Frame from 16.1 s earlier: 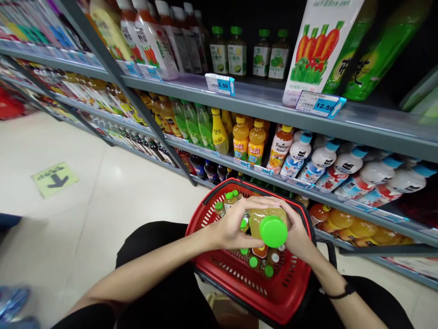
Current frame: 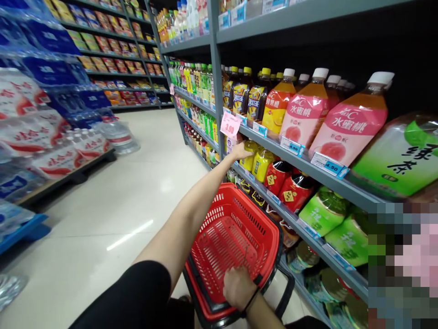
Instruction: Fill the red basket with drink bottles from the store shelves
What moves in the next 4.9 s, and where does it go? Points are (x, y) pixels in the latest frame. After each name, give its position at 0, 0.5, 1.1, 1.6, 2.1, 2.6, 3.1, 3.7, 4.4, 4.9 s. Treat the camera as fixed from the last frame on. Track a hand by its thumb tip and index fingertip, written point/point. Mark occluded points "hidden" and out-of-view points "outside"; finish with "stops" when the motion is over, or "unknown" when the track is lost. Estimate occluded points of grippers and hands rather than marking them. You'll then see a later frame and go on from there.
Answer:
yellow drink bottle with white cap: (248, 154) (245, 155) (226, 162) (230, 266) (226, 254) (218, 252) (222, 250) (217, 242) (216, 233) (214, 234)
left hand: (252, 153)/(249, 142) (250, 157)/(240, 144) (230, 164)/(209, 148) (224, 281)/(227, 222) (217, 289)/(216, 228) (215, 289)/(204, 224) (218, 280)/(210, 220) (213, 244)/(211, 207) (212, 215)/(227, 214) (207, 216)/(229, 216)
right hand: (226, 289)/(228, 287) (229, 284)/(228, 283) (238, 243)/(234, 237) (248, 232)/(229, 238) (248, 258)/(237, 229) (247, 242)/(224, 237) (249, 240)/(229, 235) (230, 260)/(228, 237) (217, 254)/(236, 221) (226, 271)/(207, 253)

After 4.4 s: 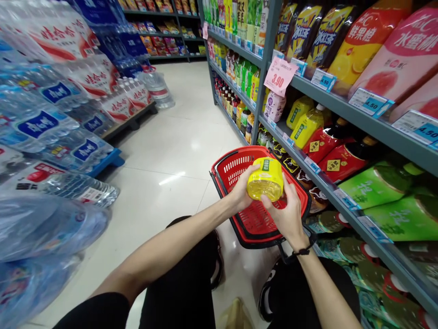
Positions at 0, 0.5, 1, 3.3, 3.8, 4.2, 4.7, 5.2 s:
red shopping basket: (257, 198) (257, 198) (257, 198) (262, 210) stops
yellow drink bottle with white cap: (307, 126) (307, 126) (307, 126) (309, 128) (306, 123) (275, 132) (266, 183) (276, 188)
left hand: (261, 164)/(270, 167) (258, 163)/(272, 170) (263, 189)/(260, 172) (305, 130)/(308, 109) (305, 128)/(296, 108) (272, 128)/(258, 119) (268, 181)/(259, 160) (270, 211)/(275, 160)
right hand: (265, 195)/(278, 175) (272, 209)/(266, 189) (272, 224)/(276, 217) (255, 246)/(255, 243) (258, 246)/(257, 242) (275, 206)/(270, 194) (265, 199)/(270, 180) (259, 214)/(273, 183)

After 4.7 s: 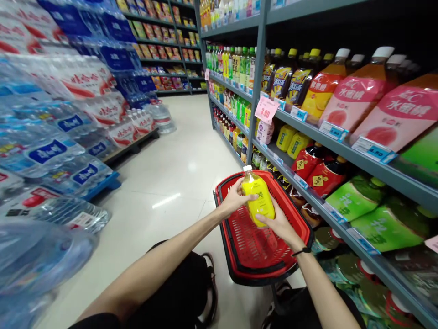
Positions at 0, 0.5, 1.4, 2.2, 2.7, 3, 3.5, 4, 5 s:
yellow drink bottle with white cap: (258, 198) (266, 203) (269, 197) (275, 207) (267, 209) (259, 211) (261, 216) (247, 214) (245, 202)
left hand: (260, 196)/(252, 177) (260, 223)/(263, 177) (267, 206)/(265, 175) (283, 220)/(270, 180) (267, 190)/(269, 197) (265, 203)/(269, 183) (260, 196)/(251, 197) (253, 207)/(248, 203) (251, 196)/(248, 192)
right hand: (257, 213)/(263, 196) (252, 228)/(266, 198) (267, 218)/(278, 197) (294, 201)/(276, 199) (280, 202)/(259, 209) (260, 234)/(267, 205) (263, 238)/(269, 213) (284, 237)/(285, 235) (281, 232)/(280, 234)

